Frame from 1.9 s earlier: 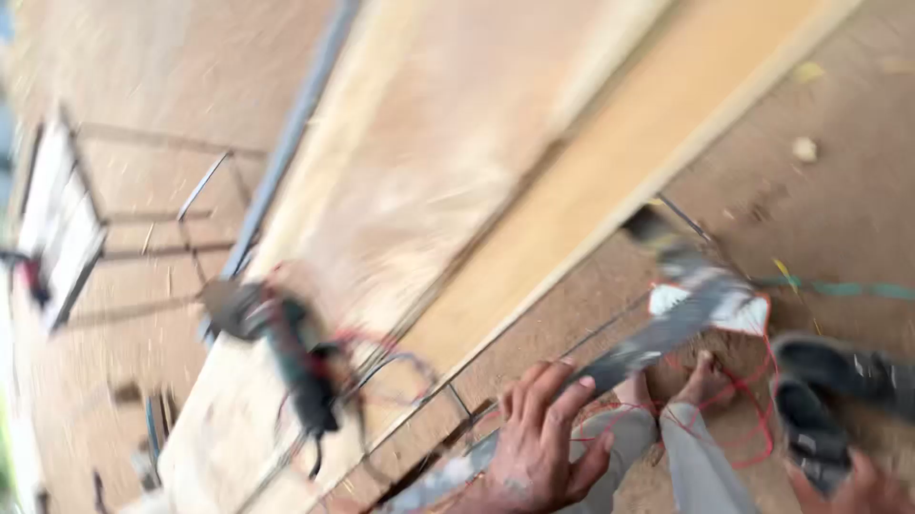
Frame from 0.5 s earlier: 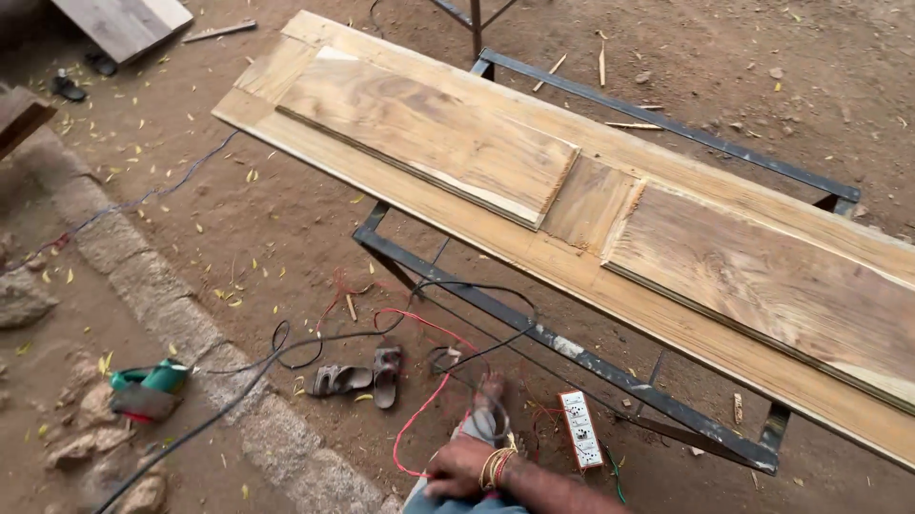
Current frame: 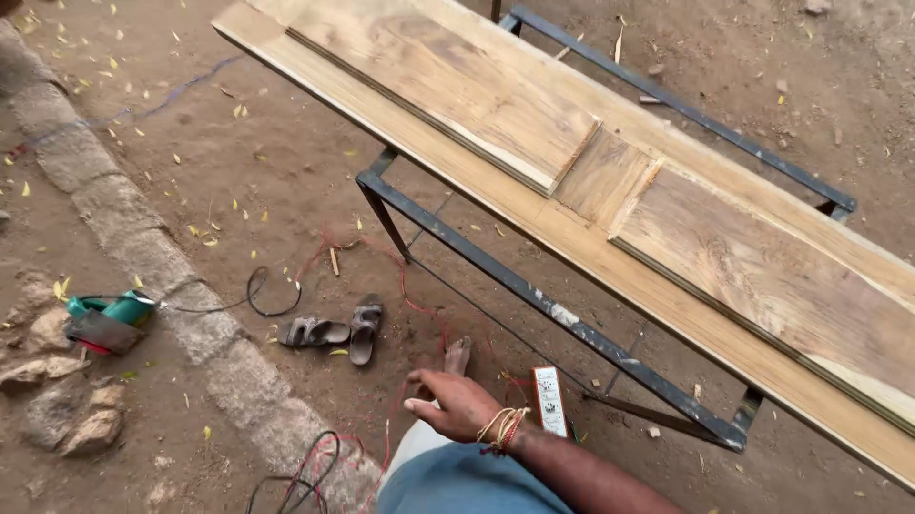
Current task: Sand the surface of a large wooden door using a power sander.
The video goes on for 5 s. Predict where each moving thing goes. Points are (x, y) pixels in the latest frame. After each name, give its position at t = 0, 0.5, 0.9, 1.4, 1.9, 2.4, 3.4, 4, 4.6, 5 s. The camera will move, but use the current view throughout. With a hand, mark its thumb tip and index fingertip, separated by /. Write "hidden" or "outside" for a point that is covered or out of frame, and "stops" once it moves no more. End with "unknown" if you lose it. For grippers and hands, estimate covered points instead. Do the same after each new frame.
teal angle grinder with sanding disc: hidden (393, 368) (445, 297) (461, 234) (480, 246) (549, 298) (450, 154) (386, 109) (495, 153) (412, 114)
left hand: (58, 475)/(69, 424) (408, 437)/(416, 373) (465, 365)/(466, 324) (480, 270)/(484, 278) (502, 295)/(498, 295) (556, 333)/(554, 304) (459, 170)/(459, 181) (400, 131)/(404, 147) (504, 169)/(498, 186) (422, 132)/(423, 148)
right hand: (403, 406)/(404, 374) outside/(409, 471) (417, 436)/(424, 399) (452, 344)/(438, 338) (440, 375)/(443, 354) (530, 360)/(544, 345) (462, 198)/(469, 199) (394, 151)/(415, 151) (498, 203)/(512, 207) (421, 164)/(436, 169)

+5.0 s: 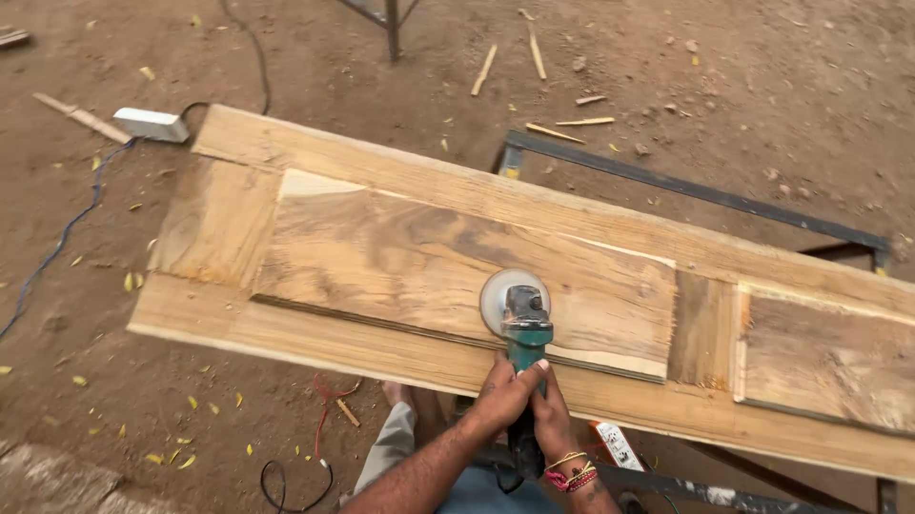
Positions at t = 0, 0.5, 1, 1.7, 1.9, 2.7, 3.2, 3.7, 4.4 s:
teal angle grinder with sanding disc: (526, 344) (348, 295) (347, 292) (395, 248) (421, 252) (600, 313) (649, 355) (633, 401) (559, 277)
left hand: (544, 363)/(523, 355) (361, 304)/(378, 315) (357, 295)/(362, 296) (402, 248)/(400, 260) (429, 255)/(431, 267) (618, 328)/(592, 331) (669, 374)/(637, 373) (645, 423)/(617, 417) (574, 286)/(562, 292)
right hand: (531, 380)/(531, 361) (361, 324)/(368, 314) (365, 318)/(370, 299) (407, 270)/(413, 256) (427, 276)/(433, 262) (603, 341)/(593, 337) (647, 381)/(640, 369) (621, 429)/(615, 416) (560, 300)/(555, 301)

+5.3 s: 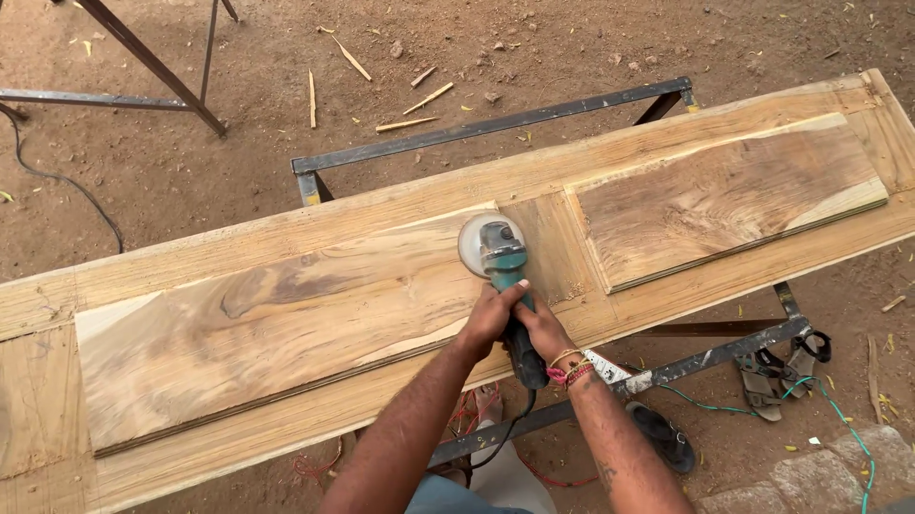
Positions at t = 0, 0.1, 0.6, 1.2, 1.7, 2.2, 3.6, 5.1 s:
teal angle grinder with sanding disc: (506, 276) (521, 298) (403, 313) (412, 320) (507, 347) (352, 404) (155, 377) (227, 344)
left hand: (521, 284)/(523, 301) (534, 304)/(536, 319) (415, 318)/(416, 322) (425, 327)/(427, 330) (522, 362)/(523, 381) (363, 421)/(373, 416) (152, 383)/(181, 377) (226, 345)/(250, 344)
right hand: (512, 301)/(503, 298) (525, 322)/(519, 313) (413, 332)/(413, 324) (421, 346)/(426, 334) (515, 376)/(512, 365) (358, 440)/(365, 422) (165, 402)/(191, 383) (242, 366)/(259, 354)

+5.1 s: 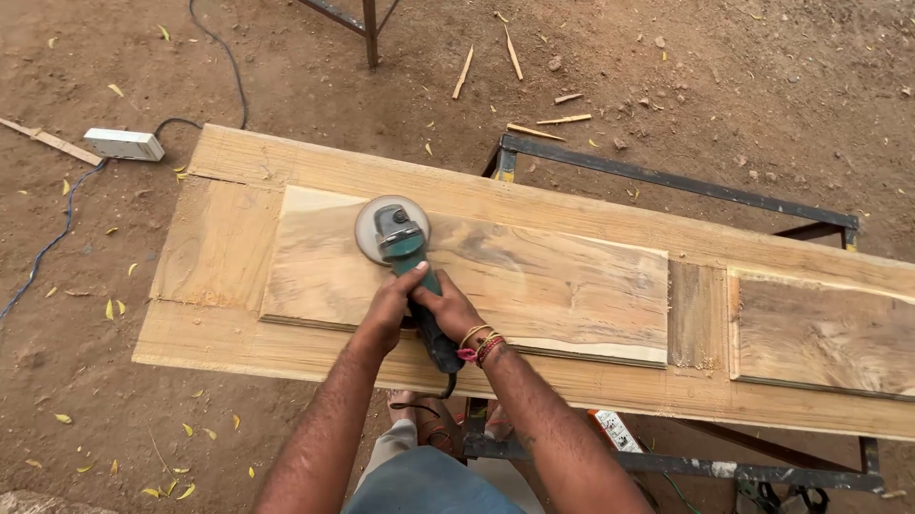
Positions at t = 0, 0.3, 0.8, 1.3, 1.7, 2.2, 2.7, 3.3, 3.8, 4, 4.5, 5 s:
teal angle grinder with sanding disc: (407, 261) (568, 277) (610, 349) (395, 331) (239, 374) (261, 373) (242, 342) (204, 336) (187, 340) (189, 349) (224, 392) (222, 392)
left hand: (418, 263)/(422, 270) (583, 286)/(583, 303) (629, 363)/(607, 348) (404, 343)/(409, 344) (243, 385)/(263, 372) (261, 391)/(282, 379) (228, 365)/(251, 371) (181, 357)/(202, 364) (169, 363)/(184, 371) (174, 372)/(188, 370) (212, 418)/(227, 417) (190, 420)/(224, 395)
right hand: (415, 287)/(419, 282) (571, 302)/(562, 295) (611, 369)/(595, 359) (400, 362)/(403, 347) (241, 410)/(259, 387) (262, 411)/(283, 392) (231, 387)/(254, 372) (187, 376)/(212, 359) (147, 386)/(171, 375) (153, 393)/(185, 370) (175, 434)/(217, 410) (199, 437)/(241, 416)

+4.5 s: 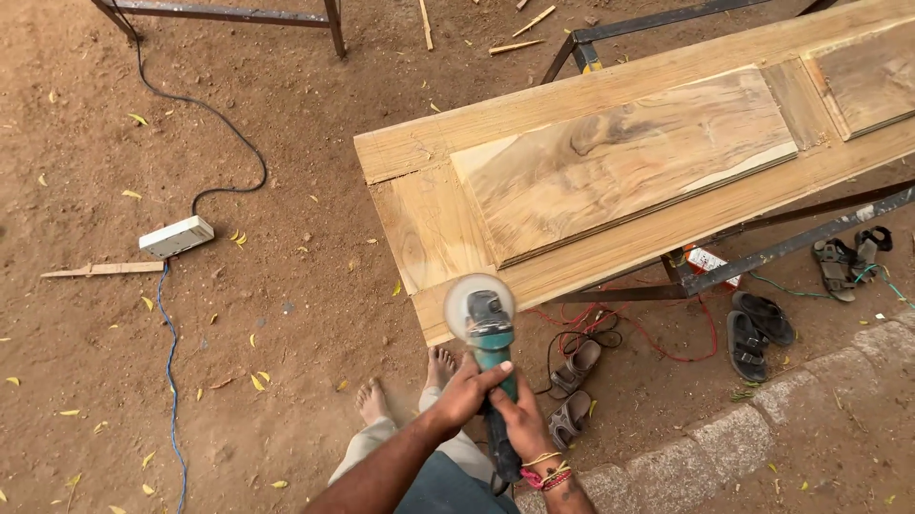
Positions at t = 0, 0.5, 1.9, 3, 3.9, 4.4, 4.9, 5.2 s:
teal angle grinder with sanding disc: (492, 350) (486, 353) (435, 214) (374, 190) (432, 328) (371, 260) (439, 415) (428, 317)
left hand: (505, 366)/(501, 368) (501, 370)/(487, 356) (444, 216)/(445, 225) (377, 196)/(383, 202) (429, 339)/(424, 340) (371, 271)/(375, 279) (436, 428)/(429, 410) (431, 335)/(424, 321)
right hand: (490, 391)/(490, 368) (495, 390)/(499, 368) (439, 244)/(438, 235) (367, 220)/(374, 217) (420, 374)/(432, 361) (355, 295)/(367, 288) (423, 455)/(441, 434) (417, 356)/(432, 337)

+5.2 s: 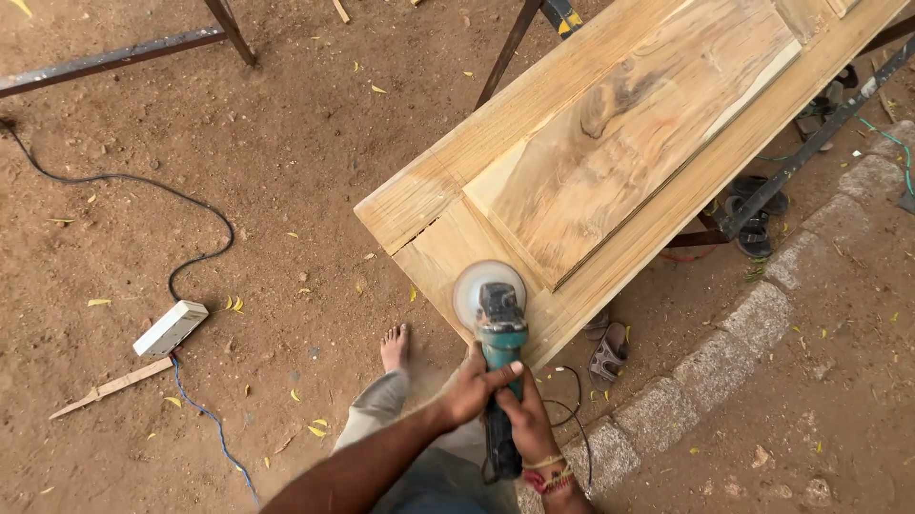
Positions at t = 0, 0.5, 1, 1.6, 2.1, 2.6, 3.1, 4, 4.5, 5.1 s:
teal angle grinder with sanding disc: (500, 344) (439, 212) (415, 227) (459, 292) (472, 352) (541, 424) (469, 388) (568, 361) (511, 317) (496, 312)
left hand: (517, 367)/(495, 348) (451, 216)/(448, 220) (428, 228)/(425, 228) (470, 303)/(454, 298) (488, 368)/(471, 350) (553, 446)/(531, 417) (484, 406)/(471, 382) (597, 379)/(573, 362) (538, 329)/(534, 323) (518, 324)/(499, 309)
right hand: (503, 387)/(504, 360) (447, 240)/(444, 229) (426, 258)/(425, 240) (465, 326)/(463, 305) (480, 393)/(477, 374) (538, 459)/(538, 431) (471, 433)/(470, 398) (586, 397)/(570, 373) (534, 348)/(520, 334) (515, 344)/(505, 332)

